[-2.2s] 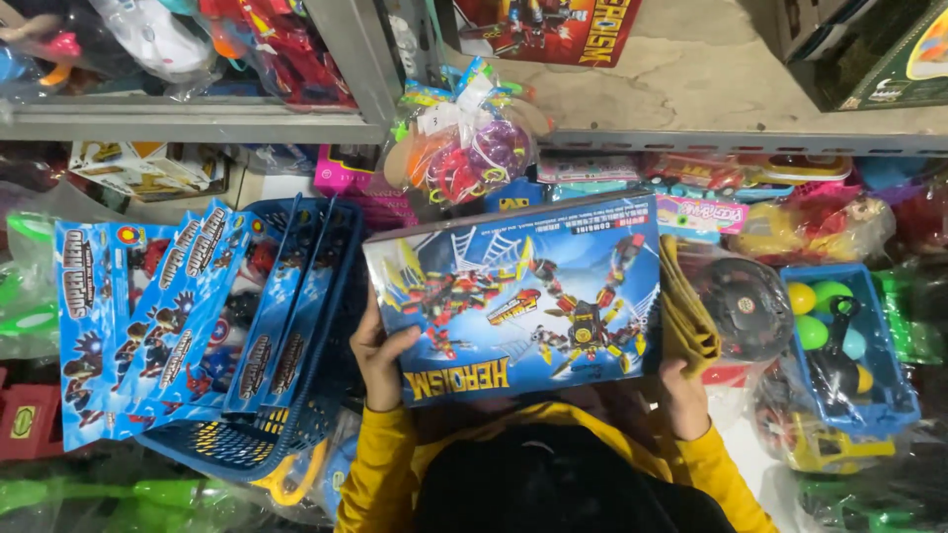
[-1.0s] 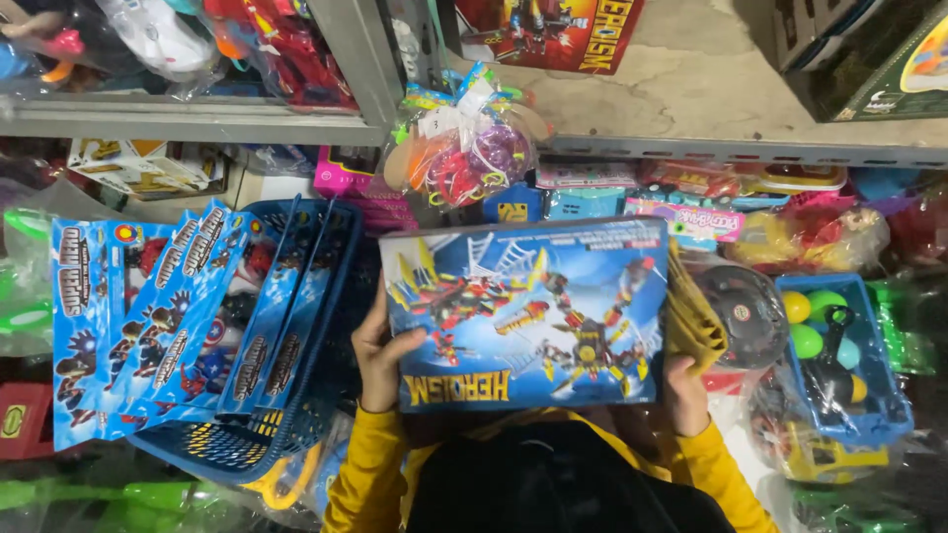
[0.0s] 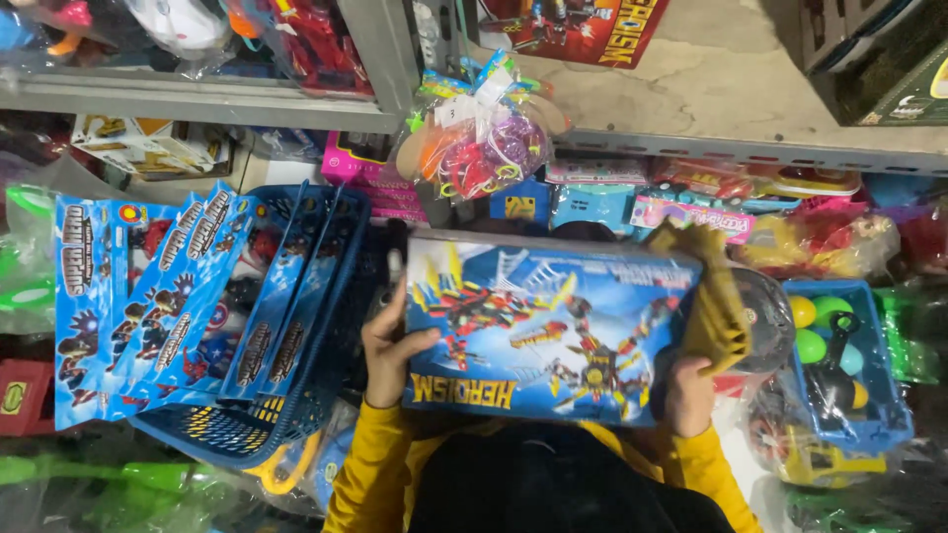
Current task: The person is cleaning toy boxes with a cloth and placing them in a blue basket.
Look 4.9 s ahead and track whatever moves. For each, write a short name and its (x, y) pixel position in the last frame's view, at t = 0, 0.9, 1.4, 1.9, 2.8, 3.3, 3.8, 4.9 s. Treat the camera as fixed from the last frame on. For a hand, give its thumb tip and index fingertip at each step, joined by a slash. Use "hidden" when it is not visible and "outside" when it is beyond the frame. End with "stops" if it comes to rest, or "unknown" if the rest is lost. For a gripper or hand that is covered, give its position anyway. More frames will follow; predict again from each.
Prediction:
blue Heroism toy box: (541, 330) (558, 348) (564, 342) (522, 307) (593, 272) (615, 291) (610, 293) (561, 241)
folded yellow cloth: (711, 296) (740, 262) (777, 264) (718, 321) (824, 279) (833, 200) (773, 284) (683, 299)
left hand: (439, 338)/(416, 273) (424, 336)/(402, 263) (417, 352)/(387, 276) (409, 349)/(374, 277) (467, 350)/(437, 299) (491, 394)/(487, 282) (499, 390)/(481, 290) (481, 368)/(454, 271)
right hand: (719, 344)/(710, 311) (725, 353)/(712, 304) (779, 357)/(723, 334) (727, 358)/(727, 312) (785, 329)/(786, 289) (803, 282)/(828, 253) (709, 332)/(749, 284) (661, 336)/(679, 301)

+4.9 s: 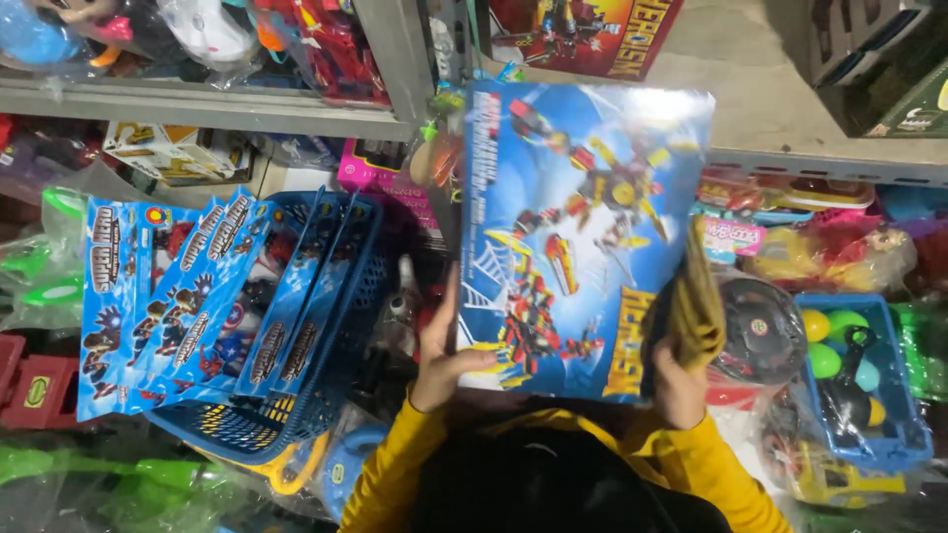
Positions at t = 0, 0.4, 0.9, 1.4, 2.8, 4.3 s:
blue Heroism toy box: (575, 241) (590, 230) (627, 257) (621, 263) (619, 282) (558, 225)
folded yellow cloth: (696, 303) (670, 333) (716, 318) (715, 314) (751, 289) (634, 312)
left hand: (492, 362)/(468, 267) (492, 360)/(468, 261) (505, 368)/(489, 274) (500, 361)/(484, 273) (492, 375)/(492, 291) (471, 343)/(451, 260)
right hand: (673, 340)/(693, 306) (637, 377)/(680, 316) (650, 363)/(695, 320) (650, 370)/(682, 312) (683, 330)/(776, 279) (608, 349)/(659, 286)

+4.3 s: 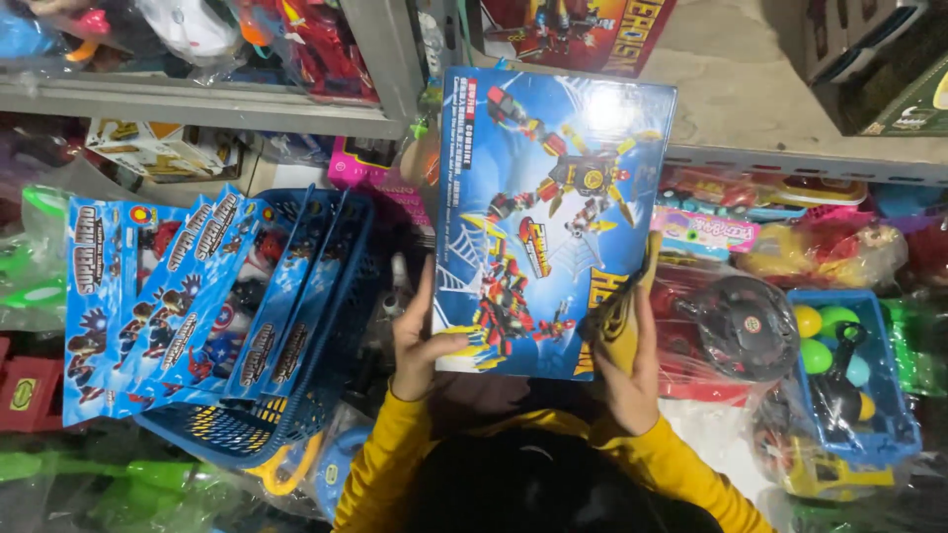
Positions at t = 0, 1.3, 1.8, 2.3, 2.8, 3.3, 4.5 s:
blue Heroism toy box: (548, 222) (596, 250) (575, 286) (573, 297) (600, 291) (652, 286) (624, 209)
folded yellow cloth: (625, 308) (617, 315) (705, 252) (641, 268) (699, 222) (563, 247) (553, 329)
left hand: (462, 343)/(441, 260) (470, 325)/(457, 284) (463, 342)/(465, 294) (473, 350)/(481, 289) (487, 346)/(489, 269) (505, 341)/(518, 267) (455, 310)/(475, 245)
right hand: (600, 346)/(651, 281) (616, 352)/(588, 311) (630, 330)/(633, 264) (603, 328)/(586, 272) (597, 293)/(597, 227) (523, 321)/(495, 264) (522, 376)/(499, 333)

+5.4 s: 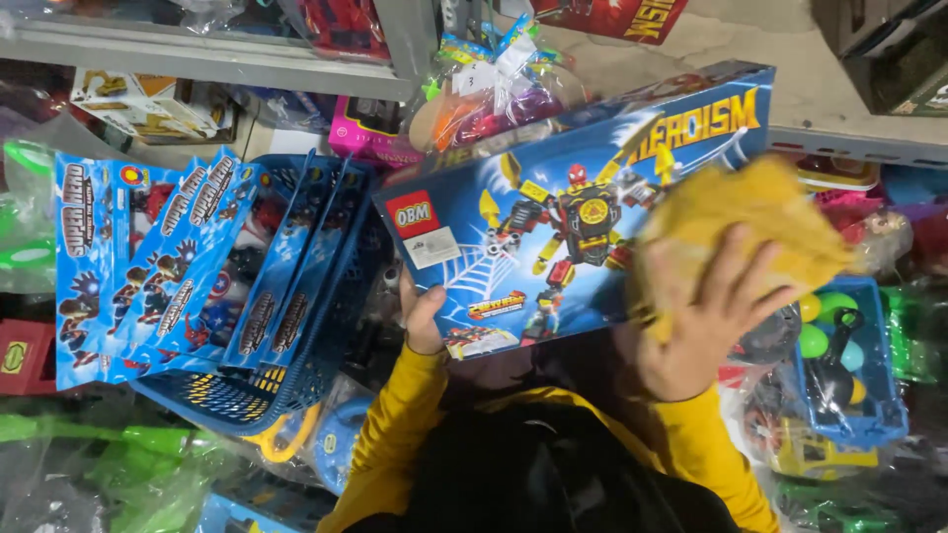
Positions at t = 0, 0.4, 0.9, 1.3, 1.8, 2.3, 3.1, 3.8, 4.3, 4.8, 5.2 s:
blue Heroism toy box: (575, 215) (580, 248) (626, 259) (661, 279) (661, 249) (642, 222) (598, 205) (621, 252) (618, 264) (628, 221) (614, 168)
folded yellow cloth: (736, 240) (756, 208) (628, 218) (561, 216) (584, 217) (595, 265) (573, 298) (597, 260) (649, 167) (570, 257) (562, 287)
left hand: (444, 292)/(444, 239) (460, 302)/(462, 240) (490, 302)/(490, 228) (509, 307)/(517, 240) (467, 281)/(490, 217) (467, 273)/(476, 209) (452, 272)/(424, 203) (475, 292)/(452, 214) (501, 295)/(481, 214) (479, 269)/(462, 189) (451, 243)/(431, 182)
right hand: (626, 312)/(631, 253) (640, 279)/(651, 219) (577, 279)/(573, 218) (528, 288)/(484, 236) (530, 302)/(499, 228) (547, 332)/(521, 268) (526, 368)/(518, 306) (561, 314)/(539, 264) (536, 264)/(525, 197) (536, 306)/(519, 250) (516, 343)/(503, 283)

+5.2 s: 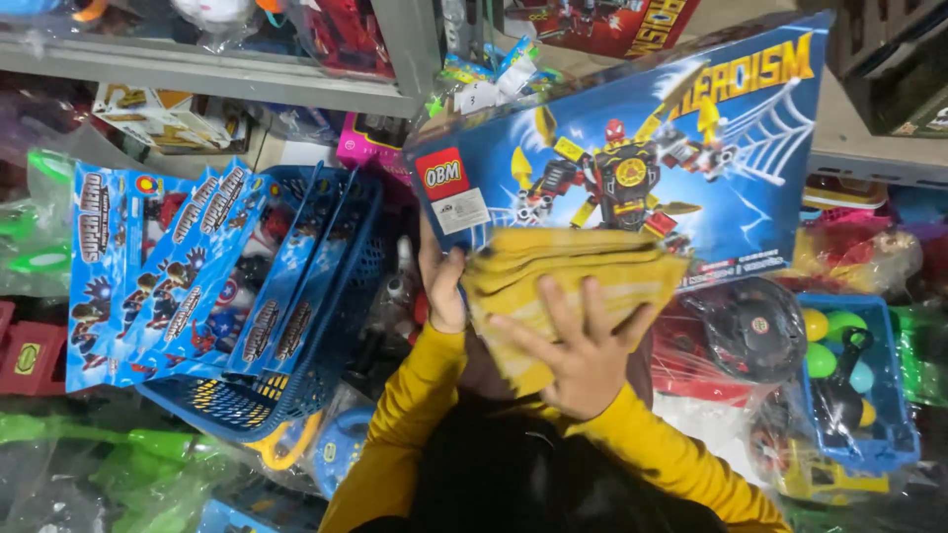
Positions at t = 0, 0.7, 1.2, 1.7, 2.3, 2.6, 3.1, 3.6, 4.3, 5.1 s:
blue Heroism toy box: (622, 181) (625, 203) (585, 235) (618, 274) (585, 260) (600, 249) (632, 195) (592, 231) (607, 280) (603, 274)
folded yellow cloth: (570, 296) (568, 309) (719, 231) (684, 226) (775, 178) (762, 205) (564, 307) (712, 265) (764, 214) (759, 195)
left hand: (462, 251)/(443, 191) (468, 272)/(448, 216) (461, 290)/(442, 220) (489, 306)/(475, 224) (471, 298)/(459, 204) (482, 286)/(466, 195) (481, 266)/(466, 202) (452, 296)/(449, 221) (494, 320)/(478, 218) (482, 309)/(474, 208)
right hand: (524, 351)/(512, 291) (530, 368)/(510, 319) (620, 294)/(626, 237) (604, 276)/(613, 211) (660, 248)/(679, 173) (636, 279)/(648, 216) (513, 368)/(512, 307) (618, 326)/(619, 266) (653, 279)/(664, 215) (635, 269)/(642, 206)

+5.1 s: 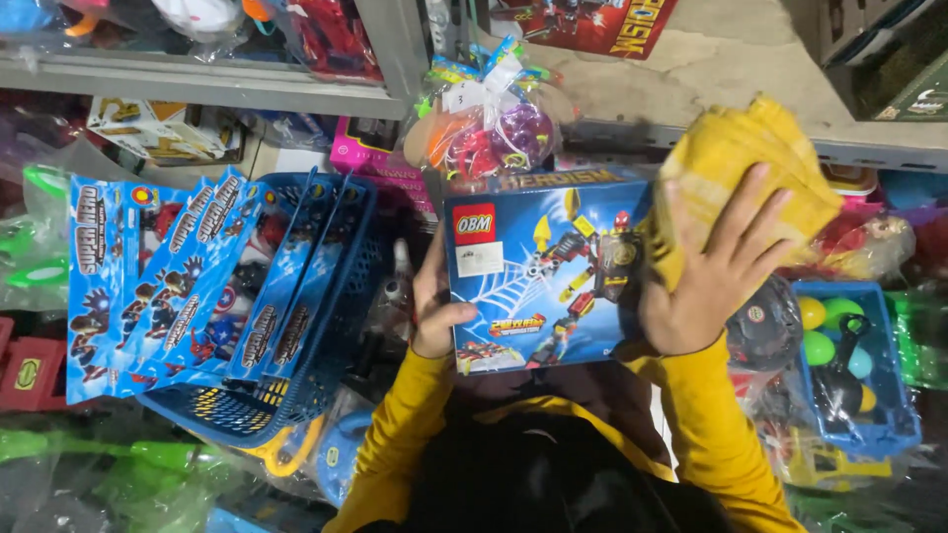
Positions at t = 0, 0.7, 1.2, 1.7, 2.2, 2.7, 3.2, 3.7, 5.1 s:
blue Heroism toy box: (592, 269) (587, 207) (580, 226) (636, 257) (569, 296) (569, 314) (623, 263) (608, 283) (601, 256)
folded yellow cloth: (741, 185) (671, 257) (790, 267) (851, 347) (702, 402) (738, 245) (816, 312) (750, 253) (574, 236)
left hand: (473, 307)/(463, 208) (465, 280)/(441, 201) (436, 282)/(439, 226) (482, 230)/(459, 189) (513, 239)/(521, 204) (510, 252)/(538, 197) (495, 324)/(509, 265) (493, 331)/(495, 250) (473, 299)/(477, 221)
right hand: (623, 263)/(627, 200) (576, 315)/(574, 269) (772, 314)/(771, 281) (743, 379)/(771, 325) (755, 451)/(762, 412) (734, 284)/(700, 255) (768, 315)/(771, 278) (645, 303)/(638, 248) (551, 302)/(517, 249)

